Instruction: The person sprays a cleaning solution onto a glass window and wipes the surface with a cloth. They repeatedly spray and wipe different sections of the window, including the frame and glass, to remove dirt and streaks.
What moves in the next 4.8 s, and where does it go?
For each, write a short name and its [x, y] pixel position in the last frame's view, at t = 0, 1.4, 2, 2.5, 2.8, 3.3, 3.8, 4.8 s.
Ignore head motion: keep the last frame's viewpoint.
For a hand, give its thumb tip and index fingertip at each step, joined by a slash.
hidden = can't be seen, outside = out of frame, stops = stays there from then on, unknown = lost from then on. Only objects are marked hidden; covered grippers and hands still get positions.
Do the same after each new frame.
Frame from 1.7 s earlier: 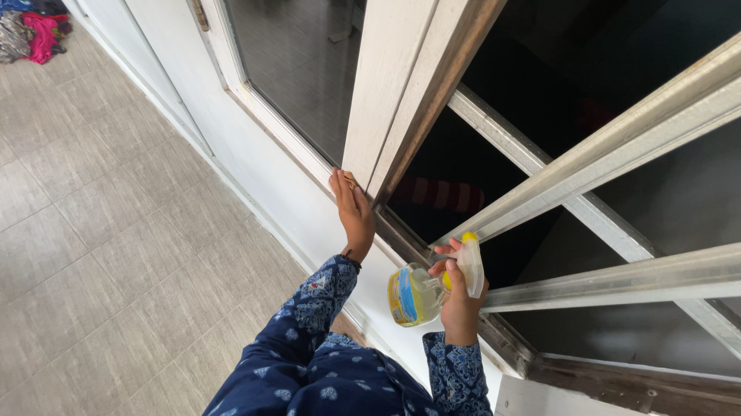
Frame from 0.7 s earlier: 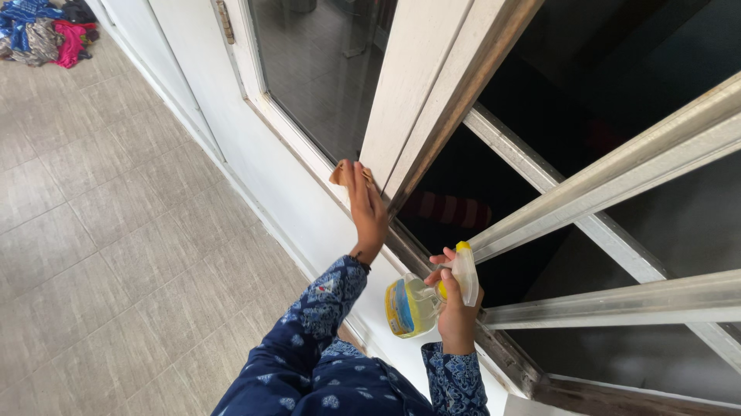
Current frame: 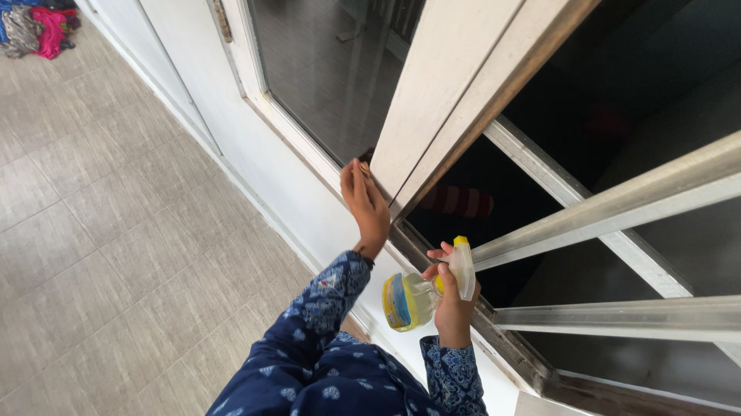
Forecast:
clear spray bottle with yellow nozzle: [425, 292] [376, 281] [341, 258] [327, 245] [312, 230] [301, 214] [288, 205] [282, 208]
small orange cloth: [364, 170] [345, 195] [295, 162] [274, 144] [285, 147] [257, 124] [252, 99] [244, 109]
left hand: [369, 183]/[359, 162] [337, 185]/[335, 185] [309, 164]/[304, 158] [279, 139]/[281, 134] [288, 140]/[285, 137] [263, 124]/[261, 117] [256, 105]/[243, 93] [247, 110]/[245, 106]
right hand: [443, 267]/[442, 245] [393, 256]/[396, 239] [357, 235]/[363, 221] [336, 222]/[343, 207] [318, 205]/[324, 192] [307, 191]/[312, 180] [291, 183]/[297, 173] [285, 185]/[291, 175]

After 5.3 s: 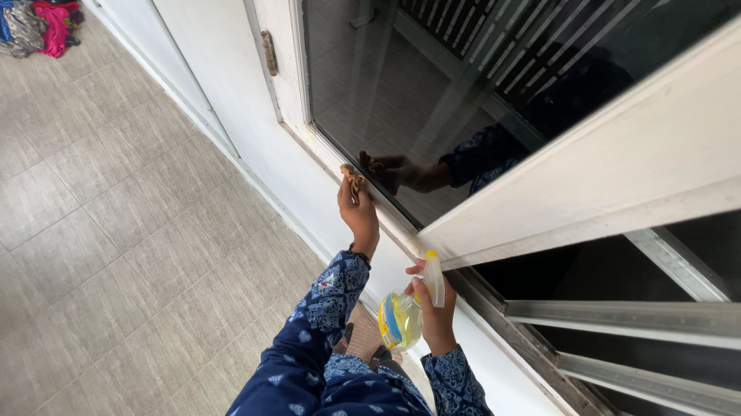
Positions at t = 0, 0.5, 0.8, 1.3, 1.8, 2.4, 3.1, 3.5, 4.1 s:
clear spray bottle with yellow nozzle: [410, 309] [445, 332] [474, 340] [502, 362] [516, 374] [528, 385] [578, 392] [613, 415] outside
small orange cloth: [353, 179] [368, 209] [393, 209] [413, 244] [495, 247] [558, 262] [644, 258] [653, 273] outside
left hand: [357, 187]/[346, 174] [377, 212]/[379, 210] [399, 218]/[391, 207] [417, 246]/[411, 235] [501, 262]/[495, 242] [541, 275]/[563, 261] [614, 271]/[663, 253] [627, 285]/[691, 273] outside
right hand: [415, 281]/[416, 263] [454, 302]/[453, 279] [485, 312]/[483, 287] [513, 330]/[508, 305] [529, 343]/[522, 314] [542, 356]/[535, 327] [600, 371]/[598, 333] [648, 397]/[644, 353] outside

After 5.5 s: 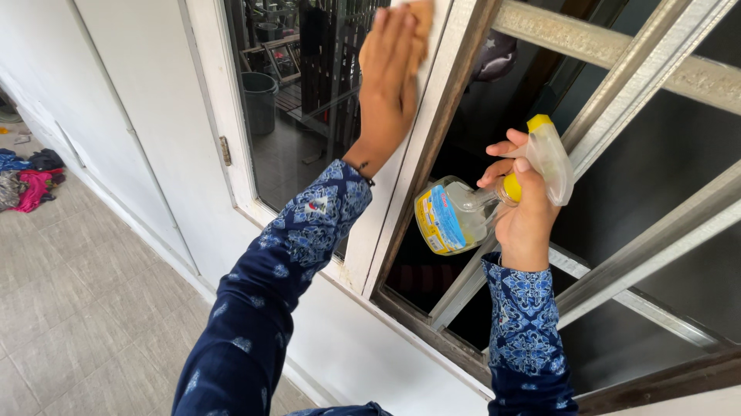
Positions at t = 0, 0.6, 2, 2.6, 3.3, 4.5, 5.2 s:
clear spray bottle with yellow nozzle: [482, 201] [481, 190] [468, 200] [459, 223] [443, 237] [432, 264] [441, 285]
small orange cloth: [408, 32] outside [423, 32] [428, 65] [411, 72] [417, 138] [422, 145]
left hand: [405, 65]/[409, 21] outside [415, 63]/[421, 17] [423, 90]/[430, 46] [422, 84]/[413, 54] [422, 155]/[433, 131] [420, 158]/[426, 133]
right hand: [522, 161]/[513, 134] [521, 149]/[507, 119] [500, 155]/[488, 131] [492, 183]/[479, 160] [477, 203]/[466, 181] [458, 237]/[454, 218] [466, 258]/[462, 240]

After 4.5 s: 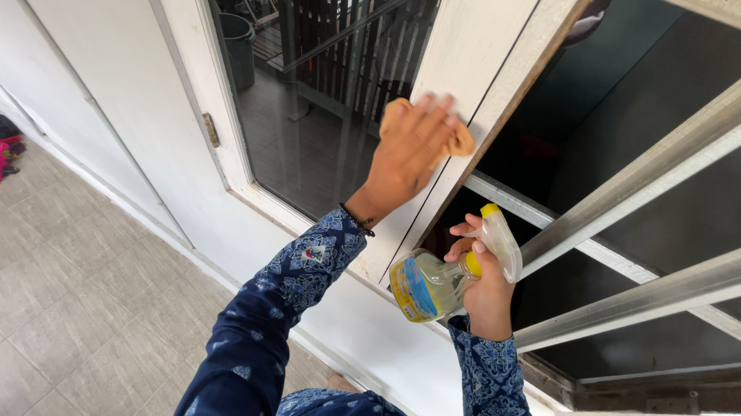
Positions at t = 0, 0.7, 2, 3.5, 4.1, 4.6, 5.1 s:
clear spray bottle with yellow nozzle: [447, 275] [455, 295] [460, 305] [440, 292] [424, 285] [391, 268] [352, 257]
small orange cloth: [431, 127] [437, 136] [420, 185] [395, 116] [406, 114] [300, 87] [248, 25]
left hand: [436, 147]/[452, 119] [434, 151]/[443, 121] [412, 189]/[420, 166] [384, 120]/[388, 88] [392, 119]/[410, 94] [305, 99]/[291, 65] [261, 42]/[238, 10]
right hand: [478, 245]/[471, 218] [485, 265]/[479, 241] [489, 275]/[485, 256] [461, 263]/[457, 237] [444, 254]/[440, 231] [402, 239]/[395, 216] [363, 227]/[358, 209]

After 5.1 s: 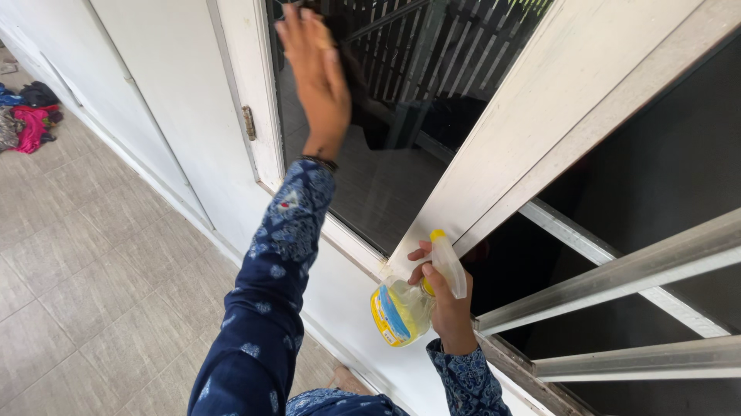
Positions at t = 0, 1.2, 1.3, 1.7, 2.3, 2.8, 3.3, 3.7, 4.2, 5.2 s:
clear spray bottle with yellow nozzle: [413, 299] [412, 301] [414, 305] [427, 317] [452, 334] [467, 346] [494, 344] [534, 349] [623, 276] [684, 109]
small orange cloth: [320, 37] [313, 121] [329, 149] [425, 161] [383, 185] [430, 156] [472, 174] [519, 129] outside outside
left hand: [331, 56]/[311, 21] [323, 134]/[306, 108] [339, 160]/[322, 134] [421, 172]/[427, 142] [394, 196]/[374, 165] [434, 163]/[430, 136] [474, 199]/[486, 169] [517, 143]/[540, 119] outside outside
right hand: [428, 268]/[420, 245] [424, 270]/[419, 251] [427, 273]/[421, 253] [443, 286]/[438, 265] [471, 301]/[466, 282] [490, 316]/[487, 296] [515, 319]/[510, 291] [566, 321]/[546, 276] [723, 215]/[671, 139] outside

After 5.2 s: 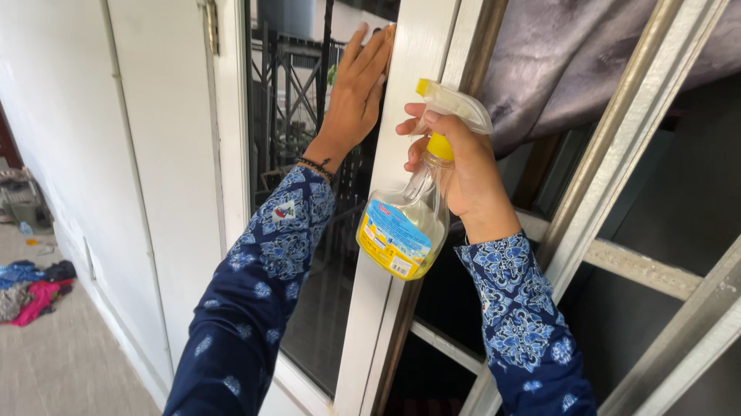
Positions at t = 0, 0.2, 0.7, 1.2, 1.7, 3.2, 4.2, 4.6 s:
clear spray bottle with yellow nozzle: [417, 199] [412, 189] [386, 169] [374, 180] [371, 198] [379, 281] [378, 292] [361, 299]
small orange cloth: [386, 42] outside outside outside [257, 51] [344, 169] [363, 142] [273, 157]
left hand: [376, 75]/[391, 36] [380, 31]/outside outside outside [264, 63]/[255, 43] [341, 189]/[342, 162] [353, 171]/[357, 144] [285, 174]/[277, 152]
right hand: [433, 114]/[409, 110] [427, 101]/[405, 98] [399, 85]/[378, 83] [377, 103]/[360, 101] [381, 136]/[366, 126] [395, 236]/[387, 221] [397, 247]/[391, 233] [375, 258]/[370, 245]

